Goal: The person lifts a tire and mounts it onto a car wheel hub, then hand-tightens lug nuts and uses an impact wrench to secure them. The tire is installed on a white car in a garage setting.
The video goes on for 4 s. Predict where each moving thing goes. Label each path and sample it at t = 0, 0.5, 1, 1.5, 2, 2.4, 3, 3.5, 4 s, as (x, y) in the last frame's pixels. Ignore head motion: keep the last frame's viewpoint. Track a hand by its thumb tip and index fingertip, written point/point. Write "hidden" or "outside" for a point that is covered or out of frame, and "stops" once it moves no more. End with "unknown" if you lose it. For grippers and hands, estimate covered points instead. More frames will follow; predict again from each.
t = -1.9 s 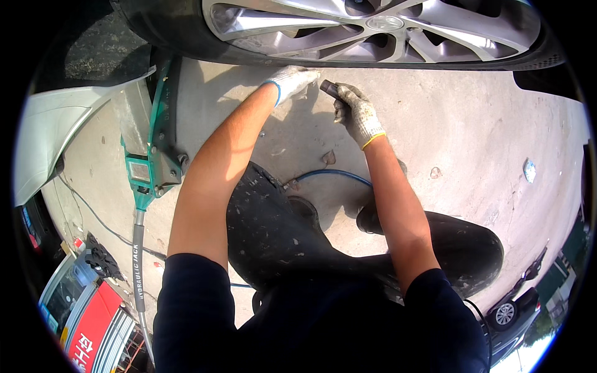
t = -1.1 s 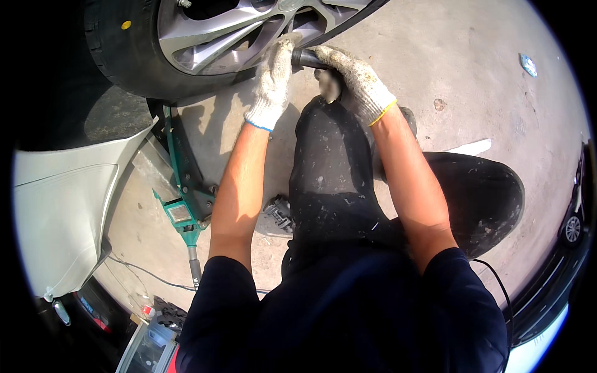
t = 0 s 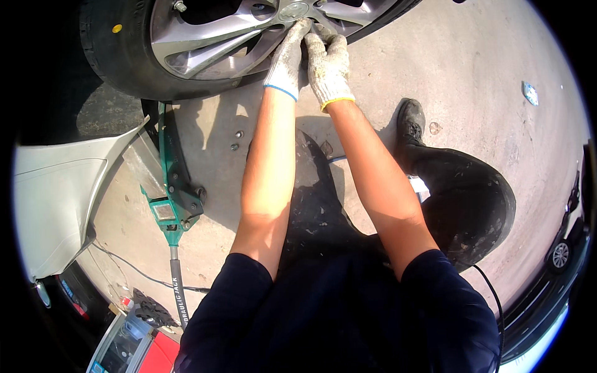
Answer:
chrome lug nut: hidden (256, 145) (256, 145) (256, 145) (256, 145) (256, 145) (256, 145) (243, 145) (265, 125)
left hand: (304, 23)/(315, 29) (310, 21)/(324, 32) (302, 33)/(313, 39) (294, 42)/(304, 38) (223, 109)/(227, 101) (248, 168)/(245, 168) (269, 140)/(260, 146) (252, 142)/(250, 142) (274, 133)/(260, 124)
right hand: (311, 37)/(319, 38) (322, 31)/(319, 41) (327, 33)/(316, 41) (324, 33)/(317, 42) (327, 36)/(322, 43) (332, 29)/(323, 42) (324, 32)/(324, 42) (327, 34)/(316, 45) (320, 35)/(315, 44)

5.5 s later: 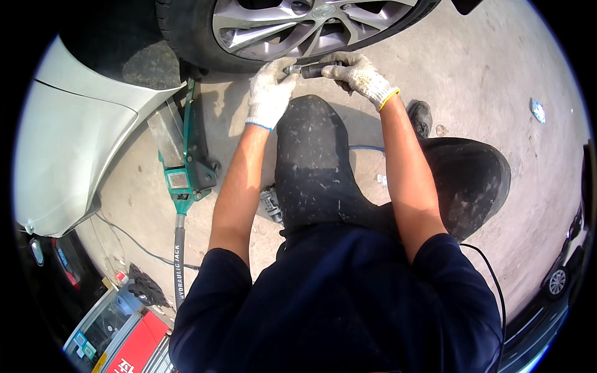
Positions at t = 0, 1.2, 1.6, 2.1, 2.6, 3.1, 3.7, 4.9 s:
black deep socket: (315, 70) (315, 28) (317, 34) (306, 41) (315, 36) (324, 32) (316, 33) (308, 33)
left hand: (293, 76)/(290, 61) (307, 26)/(316, 30) (306, 28)/(318, 33) (303, 32)/(314, 37) (259, 115)/(262, 115) (273, 171)/(270, 174) (265, 127)/(255, 126) (256, 132)/(255, 133)
right hand: (323, 71)/(326, 69) (316, 32)/(314, 34) (315, 41)/(317, 38) (317, 40)/(307, 46) (319, 37)/(313, 44) (339, 31)/(326, 40) (329, 34)/(313, 42) (320, 31)/(311, 42)

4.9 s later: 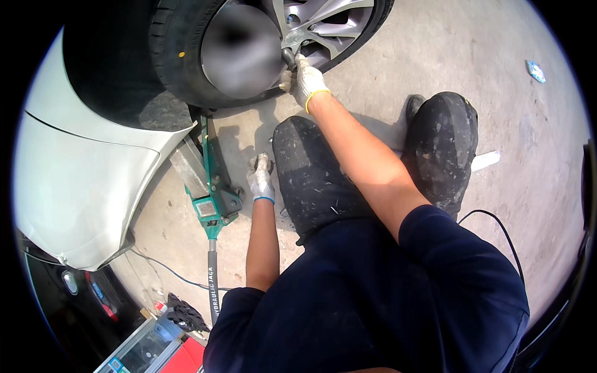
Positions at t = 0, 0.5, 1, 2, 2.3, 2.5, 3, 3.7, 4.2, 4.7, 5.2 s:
black deep socket: (289, 59) (294, 59) (280, 87) (282, 48) (279, 48) (281, 51) (282, 50) (283, 44) (286, 48) (283, 48) (281, 44)
chrome lug nut: (262, 159) (261, 105) (265, 91) (275, 40) hidden hidden hidden hidden hidden hidden hidden
left hand: (266, 154)/(265, 154) (258, 109)/(257, 107) (257, 91)/(260, 90) (277, 44)/(288, 47) (275, 50)/(284, 55) (272, 46)/(283, 53) (275, 44)/(291, 52) (253, 105)/(263, 106) (283, 135)/(268, 135) (287, 143)/(282, 141) (274, 156)/(276, 155)
right hand: (298, 55)/(295, 66) (302, 58)/(297, 66) (291, 80)/(293, 83) (279, 58)/(294, 56) (296, 42)/(281, 59) (295, 44)/(283, 60) (288, 49)/(282, 59) (287, 50)/(291, 57) (296, 46)/(286, 56) (295, 47)/(291, 58) (294, 43)/(286, 58)

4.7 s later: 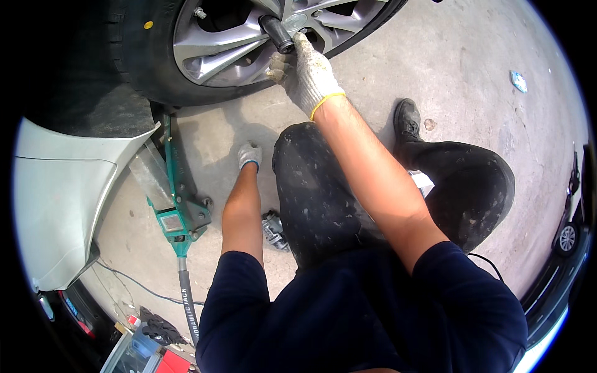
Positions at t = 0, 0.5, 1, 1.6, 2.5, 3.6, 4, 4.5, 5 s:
black deep socket: (277, 35) (276, 29) (273, 34) (273, 35) (310, 56) (304, 8) (307, 12) (301, 15) (309, 10)
chrome lug nut: hidden hidden hidden (232, 122) (290, 40) outside hidden hidden hidden
left hand: (260, 147)/(254, 144) (249, 164)/(250, 163) (253, 163)/(248, 161) (223, 123)/(223, 121) (282, 37)/(285, 29) (297, 7)/(314, 15) (304, 6)/(318, 14) (296, 9)/(313, 18) (280, 10)/(309, 18)
right hand: (295, 35)/(284, 48) (294, 29)/(278, 47) (287, 34)/(277, 48) (276, 35)/(266, 47) (325, 49)/(316, 60) (316, 14)/(320, 24) (319, 20)/(315, 26) (320, 16)/(306, 30) (320, 20)/(320, 29)

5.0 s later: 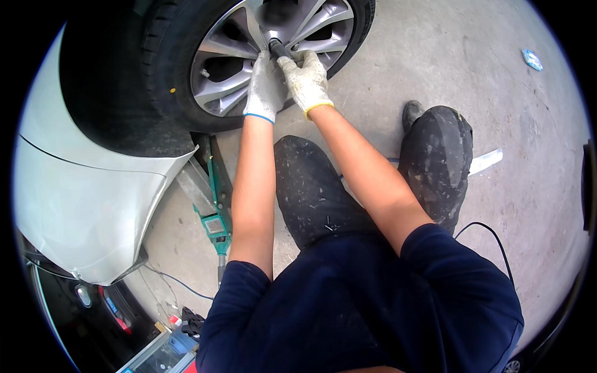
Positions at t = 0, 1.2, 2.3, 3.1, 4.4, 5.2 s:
grey pneumatic impact wrench: (288, 235) (288, 235) (285, 226) (264, 206) (355, 108) (381, 113)
blue air hose: (334, 161) (334, 161) (334, 161) (334, 161) (465, 122) (469, 129)
left hand: (262, 55)/(287, 55) (302, 216)/(303, 218) (304, 226)/(299, 224) (296, 205)/(283, 198) (355, 131)/(343, 109) (368, 133)/(373, 123)
right hand: (287, 58)/(293, 63) (292, 54)/(287, 67) (292, 53)/(288, 66) (316, 81)/(315, 91) (379, 129)/(378, 122) (368, 130)/(365, 122)

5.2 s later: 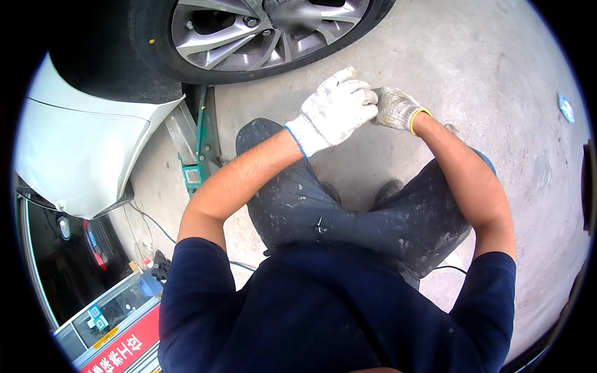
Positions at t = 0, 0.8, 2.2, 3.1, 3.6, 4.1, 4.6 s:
black deep socket: (273, 7) (273, 7) (275, 8) (274, 5) (274, 6) (274, 7) (294, 47)
grey pneumatic impact wrench: (371, 104) (303, 80) (313, 66) (309, 65) (309, 66) (308, 65) (319, 102)
blue air hose: (485, 159) (432, 105) (445, 78) (457, 72) (456, 71) (464, 82) (456, 117)
left hand: (363, 122)/(372, 111) (276, 67)/(308, 58) (299, 48)/(312, 45) (292, 45)/(311, 43) (291, 44)/(311, 43) (293, 44)/(308, 42) (312, 89)/(319, 83)
right hand: (369, 116)/(369, 106) (340, 85)/(326, 53) (352, 62)/(348, 51) (348, 63)/(347, 51) (348, 65)/(347, 51) (348, 62)/(344, 45) (353, 97)/(348, 77)

